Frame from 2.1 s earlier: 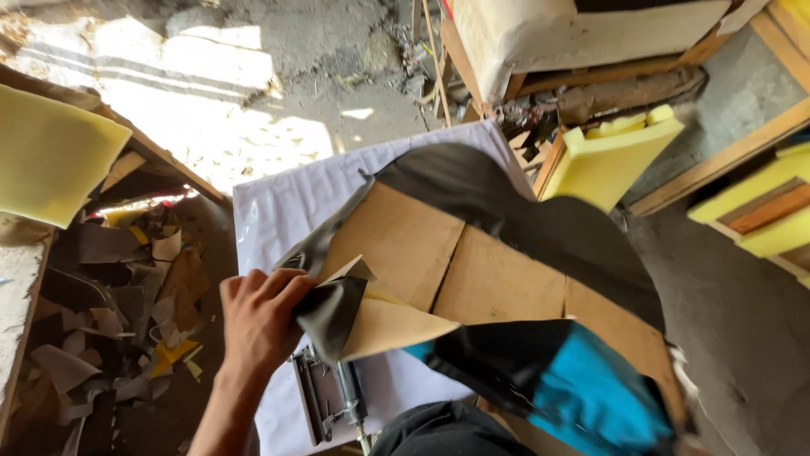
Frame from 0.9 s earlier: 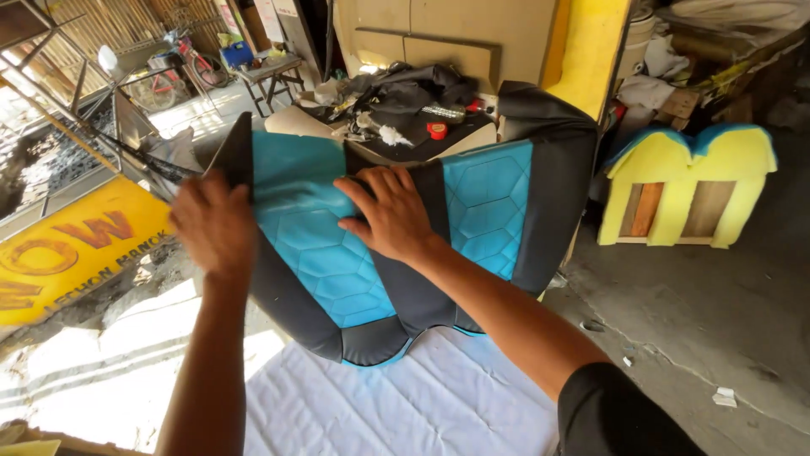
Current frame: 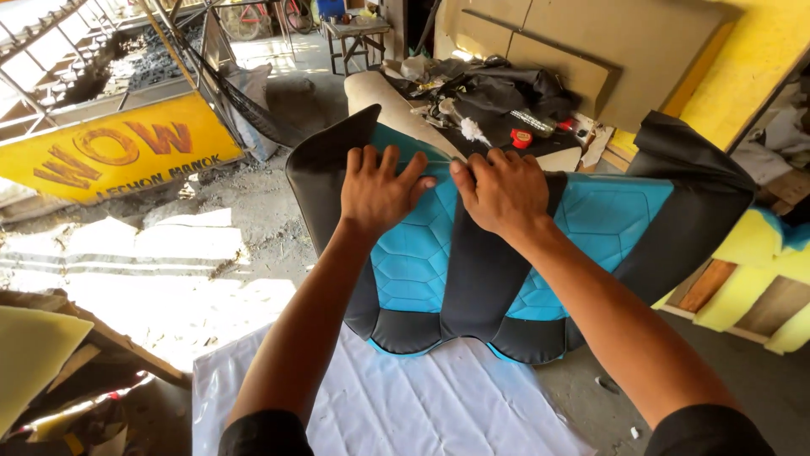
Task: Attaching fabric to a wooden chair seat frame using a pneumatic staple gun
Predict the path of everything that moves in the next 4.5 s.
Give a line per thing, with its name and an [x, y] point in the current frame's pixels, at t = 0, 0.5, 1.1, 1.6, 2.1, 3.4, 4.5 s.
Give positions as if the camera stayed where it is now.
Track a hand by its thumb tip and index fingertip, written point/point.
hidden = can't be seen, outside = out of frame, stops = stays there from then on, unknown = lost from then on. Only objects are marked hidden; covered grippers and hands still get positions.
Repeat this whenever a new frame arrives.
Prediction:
black and blue upholstered wooden seat back: [487, 247] [503, 259] [486, 244] [470, 252] [461, 251] [479, 247] [491, 228]
left hand: [435, 183]/[418, 160] [432, 173]/[422, 188] [448, 207]/[423, 153] [447, 219]/[430, 215] [434, 209]/[430, 191] [446, 179]/[442, 176] [441, 192]/[424, 156]
right hand: [452, 171]/[477, 173] [457, 194]/[458, 166] [458, 214]/[453, 189] [453, 226]/[472, 215] [456, 220]/[477, 206] [451, 193]/[472, 206] [442, 162]/[434, 170]

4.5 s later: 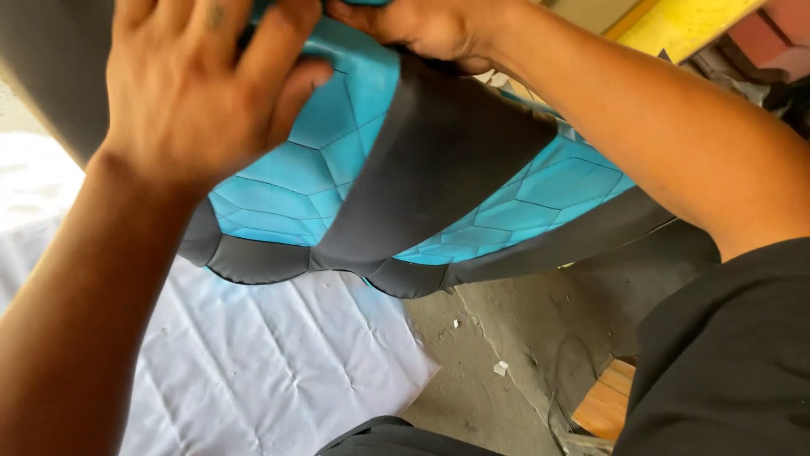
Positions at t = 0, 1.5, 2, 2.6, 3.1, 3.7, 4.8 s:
black and blue upholstered wooden seat back: [405, 165] [348, 234] [293, 420] [314, 358] [347, 308] [346, 317] [347, 325]
left hand: [336, 82]/outside [189, 367]/[222, 323] outside/[229, 445] outside outside outside outside
right hand: [342, 14]/[322, 27] [351, 269]/[332, 269] outside outside outside/[252, 451] [243, 445]/[246, 424] [239, 439]/[246, 424]

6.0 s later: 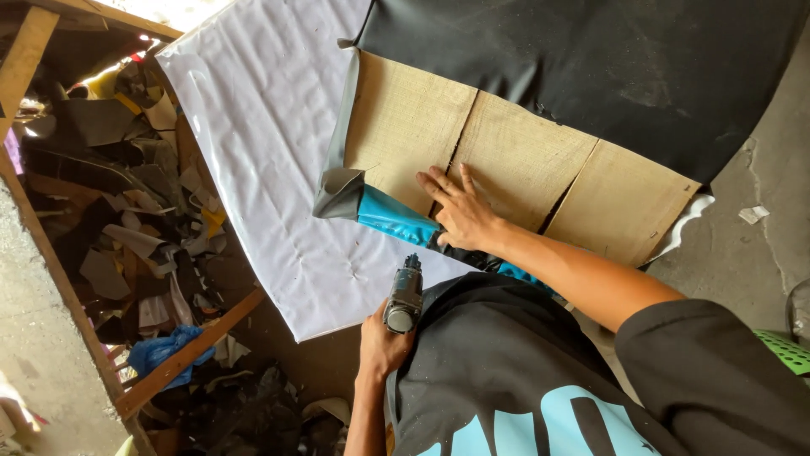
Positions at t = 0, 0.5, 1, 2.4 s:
black and blue upholstered wooden seat back: [544, 127] [543, 120] [542, 108] [519, 119]
pneumatic staple gun: [404, 299] [429, 277] [431, 290] [318, 289]
left hand: [413, 319]/[406, 316] [433, 297]/[423, 291] [435, 317]/[424, 305] [274, 229]/[270, 224]
right hand: [435, 245]/[447, 224] [444, 224]/[439, 204] [442, 220]/[438, 202] [659, 327]/[650, 323]

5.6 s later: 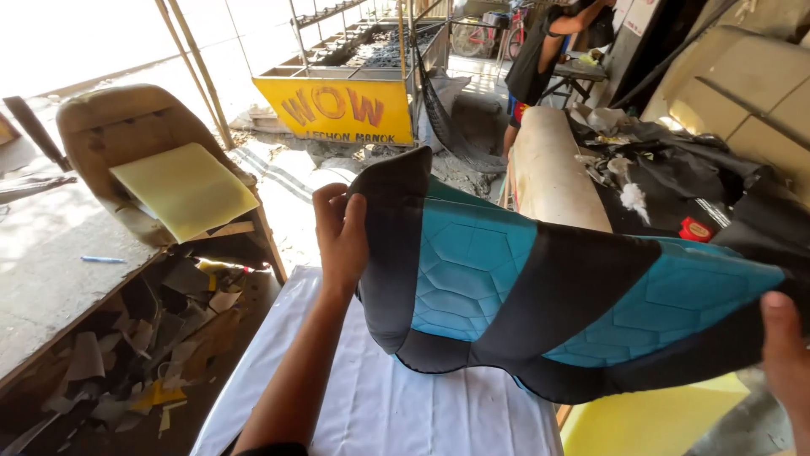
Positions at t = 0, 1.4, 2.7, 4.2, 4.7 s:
black and blue upholstered wooden seat back: [544, 291] [506, 280] [502, 284] [466, 416] [500, 409]
left hand: [357, 198]/[345, 188] [342, 239]/[348, 225] [355, 230]/[345, 224] outside outside
right hand: [755, 295]/[783, 270] [376, 224]/[374, 196] [372, 175]/[404, 199] outside/[340, 450] outside

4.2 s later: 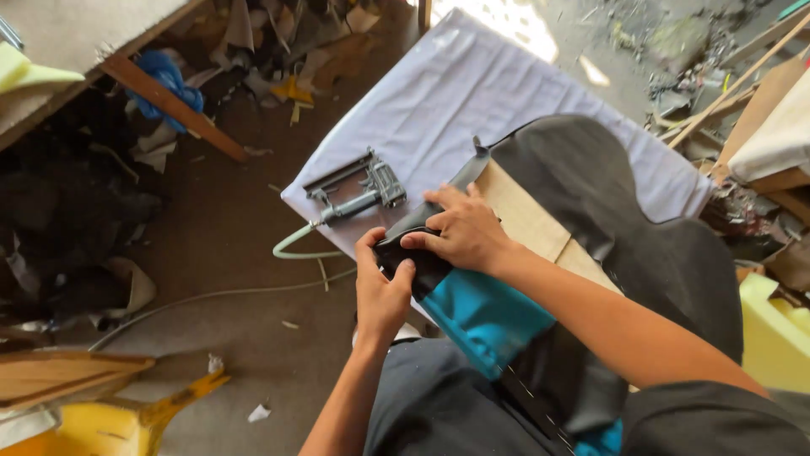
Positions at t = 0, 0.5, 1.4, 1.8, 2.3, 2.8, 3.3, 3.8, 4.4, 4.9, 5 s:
black and blue upholstered wooden seat back: [570, 279] [591, 278] [592, 292] [590, 295] [597, 291] [593, 295] [592, 295] [586, 293] [593, 294] [577, 284] [570, 276]
pneumatic staple gun: [357, 190] [357, 190] [385, 239] [398, 242] [393, 252] [409, 270] [418, 288] [396, 269] [431, 211] [437, 218] [429, 211]
left hand: [406, 260]/[379, 228] [406, 279]/[397, 269] [360, 271]/[354, 273] [373, 274]/[366, 280] [368, 284]/[362, 290] [391, 297]/[383, 301] [402, 317]/[394, 319] [381, 295]/[373, 286] [434, 230]/[405, 197] [430, 239]/[413, 198] [414, 234]/[410, 192]
right hand: [404, 238]/[435, 237] [417, 269]/[436, 266] [414, 257]/[431, 264] [416, 258]/[430, 255] [415, 257]/[431, 254] [412, 259]/[432, 253] [410, 255]/[433, 249] [422, 254]/[436, 254] [670, 386]/[684, 389] [631, 414]/[617, 433] unknown

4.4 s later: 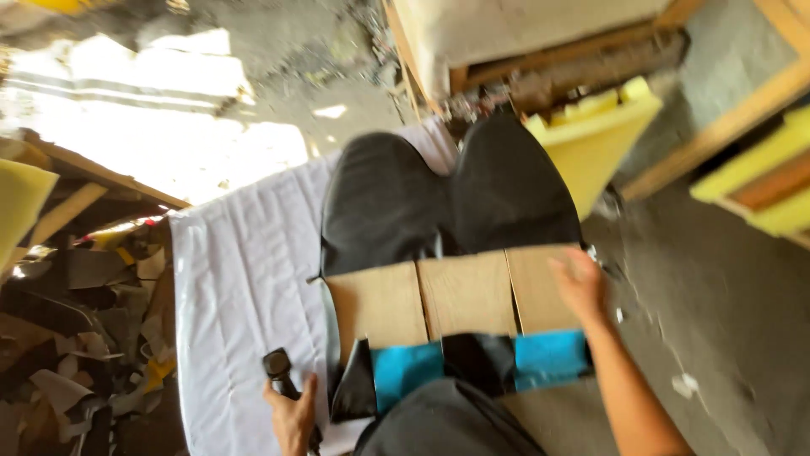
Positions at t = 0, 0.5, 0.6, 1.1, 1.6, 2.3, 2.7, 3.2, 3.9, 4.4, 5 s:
black and blue upholstered wooden seat back: [456, 266] [454, 258] [443, 261] [380, 274] [370, 271] [380, 261] [381, 262] [373, 259] [387, 258] [398, 263] [384, 267]
pneumatic staple gun: [283, 381] [308, 364] [300, 364] [245, 391] [320, 380] [357, 381] stops
left hand: [311, 379]/[270, 382] [329, 373]/[286, 364] [318, 383]/[280, 361] [260, 417]/[223, 391] [356, 375]/[336, 350] [530, 436]/[501, 430] [496, 404]/[486, 384] [591, 434]/[593, 430] [520, 390]/[506, 382] [542, 372]/[519, 348] [529, 365]/[520, 353]
right hand: [555, 261]/[566, 250] [577, 291]/[592, 306] unknown

